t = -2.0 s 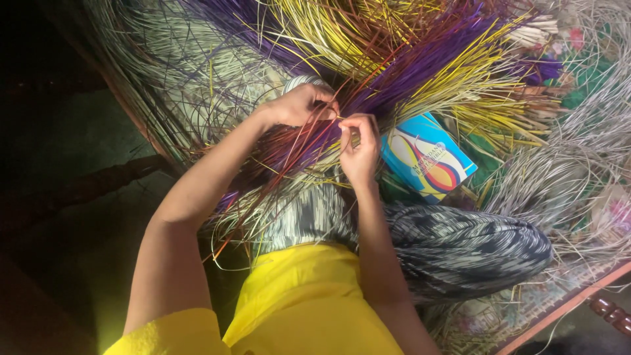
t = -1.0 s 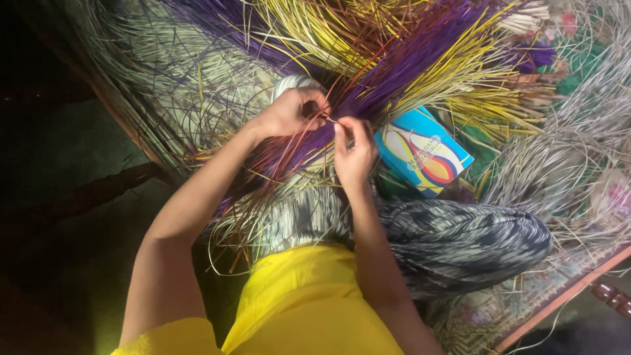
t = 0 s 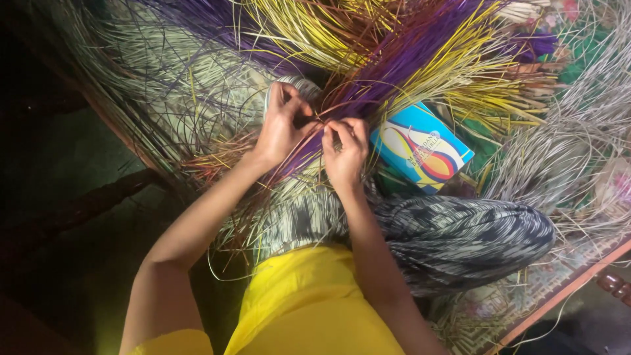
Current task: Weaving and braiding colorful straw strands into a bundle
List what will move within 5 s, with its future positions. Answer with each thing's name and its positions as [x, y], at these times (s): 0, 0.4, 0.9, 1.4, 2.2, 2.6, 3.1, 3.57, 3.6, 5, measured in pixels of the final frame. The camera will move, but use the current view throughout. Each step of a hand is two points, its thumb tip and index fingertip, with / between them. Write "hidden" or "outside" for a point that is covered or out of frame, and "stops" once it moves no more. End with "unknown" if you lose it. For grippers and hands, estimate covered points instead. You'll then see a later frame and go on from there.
red straw bundle: [320, 120] [322, 123] [321, 124] [323, 114] [325, 113] [322, 119] [335, 114] [322, 117] [322, 117] [317, 122]
left hand: [320, 124]/[306, 112] [323, 128]/[317, 120] [321, 135]/[317, 122] [334, 131]/[309, 111] [322, 125]/[316, 117] [310, 132]/[310, 111] [335, 138]/[337, 139] [339, 187]/[343, 194] [334, 188]/[340, 195] [314, 124]/[315, 121]
right hand: [328, 129]/[329, 126] [328, 130]/[327, 124] [333, 96]/[336, 93] [348, 68]/[346, 67] [369, 109]/[366, 104] [331, 134]/[328, 126] [350, 142]/[348, 140] [363, 133]/[364, 126] [363, 132]/[363, 125] [423, 146]/[426, 125]

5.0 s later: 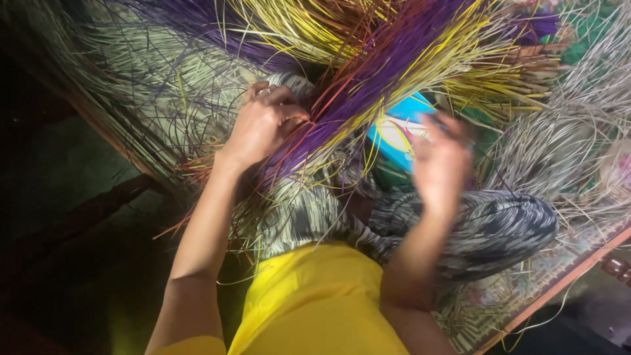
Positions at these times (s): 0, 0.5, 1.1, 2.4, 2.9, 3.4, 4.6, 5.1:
red straw bundle: [308, 122] [305, 119] [312, 122] [303, 113] [305, 115] [299, 113] [315, 111] [312, 107]
purple straw strand: hidden hidden hidden [503, 117] [333, 189] hidden hidden hidden
left hand: [305, 124]/[305, 121] [301, 117]/[306, 106] [306, 126]/[312, 124] [314, 109]/[294, 97] [317, 110]/[298, 95] [329, 145]/[314, 88] [338, 141]/[339, 137] [313, 143]/[323, 137]
right hand: [419, 141]/[422, 120] [314, 125]/[314, 123] [321, 131]/[321, 128] [457, 135]/[465, 135] [359, 153]/[365, 136] [357, 109]/[365, 103] [354, 130]/[341, 115] [390, 116]/[392, 115]

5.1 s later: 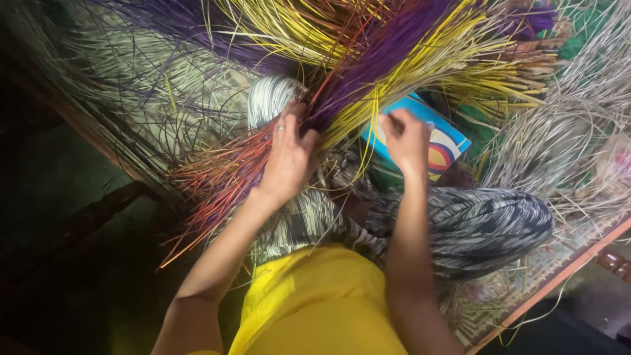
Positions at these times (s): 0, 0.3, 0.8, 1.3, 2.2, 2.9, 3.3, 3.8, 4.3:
yellow straw strand: [375, 123] [392, 171] [378, 179] [321, 115] [303, 123] [300, 116] [313, 112] [300, 116] [321, 104]
left hand: [306, 150]/[316, 144] [314, 152]/[325, 154] [373, 182]/[372, 188] [199, 97]/[211, 110] [203, 65]/[192, 62] [266, 106]/[271, 95] [281, 120]/[282, 115] [293, 121]/[294, 116] [302, 97]/[300, 102]
right hand: [384, 119]/[386, 118] [392, 157]/[393, 149] [384, 170]/[379, 174] [427, 142]/[422, 139] [335, 140]/[328, 126] [343, 131]/[339, 132] [358, 120]/[355, 120] [310, 125]/[317, 107] [403, 127]/[397, 126]

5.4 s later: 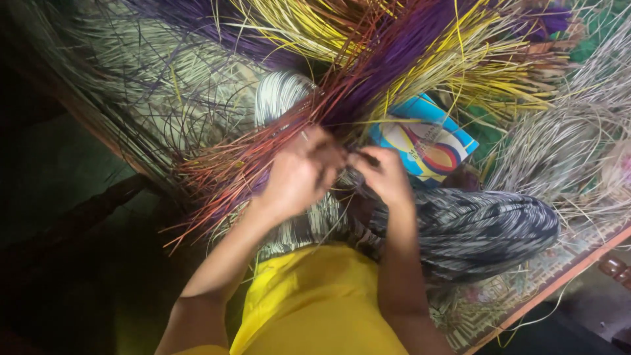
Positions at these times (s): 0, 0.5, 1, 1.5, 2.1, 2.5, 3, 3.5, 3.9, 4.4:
yellow straw strand: [351, 156] [368, 191] [311, 102] [317, 138] [324, 120] [322, 125] [319, 128] [310, 122] stops
left hand: [333, 165]/[338, 169] [364, 210]/[367, 202] [260, 113]/[256, 72] [313, 141]/[315, 133] [303, 117]/[301, 112] [306, 119]/[308, 114] [301, 125]/[303, 118] [300, 110]/[303, 108] [299, 112]/[299, 109] [302, 117]/[305, 114]
right hand: [349, 159]/[352, 160] [368, 150]/[365, 153] [367, 145]/[359, 149] [324, 145]/[339, 124] [464, 121]/[473, 111] [344, 133]/[341, 128] [344, 139]/[340, 136] [317, 133]/[318, 129] [319, 132]/[323, 132] [321, 127]/[320, 128]

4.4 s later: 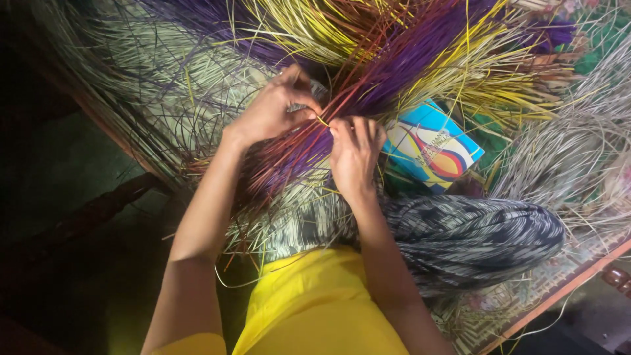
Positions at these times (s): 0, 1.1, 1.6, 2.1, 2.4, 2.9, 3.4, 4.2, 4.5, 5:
yellow straw strand: [323, 121] [328, 120] [329, 116] [322, 114] [320, 114] [316, 120] [319, 119] [315, 112] [319, 116] [320, 116]
left hand: [315, 118]/[318, 115] [320, 113]/[326, 114] [318, 116]/[325, 112] [317, 118]/[321, 109] [313, 114]/[323, 97] [308, 124]/[310, 121] [310, 118]/[317, 116] [310, 118]/[318, 89] [305, 122]/[305, 116] [305, 124]/[307, 122]
right hand: [334, 128]/[333, 129] [339, 131]/[335, 123] [343, 128]/[339, 120] [324, 124]/[324, 116] [325, 124]/[330, 108] [320, 124]/[323, 116] [324, 125]/[323, 120] [327, 129]/[319, 111] [327, 129]/[318, 113] [328, 120]/[322, 114]

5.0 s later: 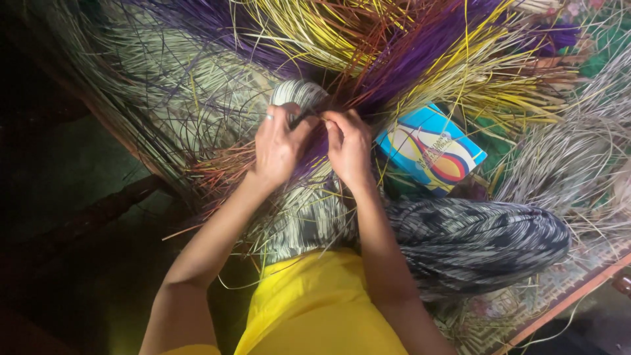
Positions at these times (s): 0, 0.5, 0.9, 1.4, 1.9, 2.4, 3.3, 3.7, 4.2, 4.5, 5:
red straw bundle: [320, 117] [321, 118] [316, 121] [323, 119] [322, 117] [323, 120] [332, 129] [333, 127] [327, 128] stops
yellow straw strand: [320, 118] [322, 119] [313, 115] [322, 118] [323, 116] [320, 120] [332, 132] [330, 131] [330, 131] [326, 130] [319, 132]
left hand: [306, 126]/[307, 124] [317, 121]/[312, 118] [264, 182]/[265, 181] [317, 117]/[324, 114] [312, 114]/[319, 115] [316, 126]/[324, 122] [326, 130]/[329, 127] [326, 131]/[331, 128] [320, 124]/[324, 124] [319, 128]/[324, 127] [319, 127]/[320, 129]
right hand: [329, 122]/[322, 117] [327, 120]/[323, 117] [323, 121]/[319, 117] [327, 124]/[328, 119] [331, 120]/[332, 109] [332, 122]/[328, 111] [340, 135]/[337, 132] [346, 133]/[338, 131] [339, 139]/[334, 131] [339, 138]/[333, 134] [327, 134]/[320, 134]

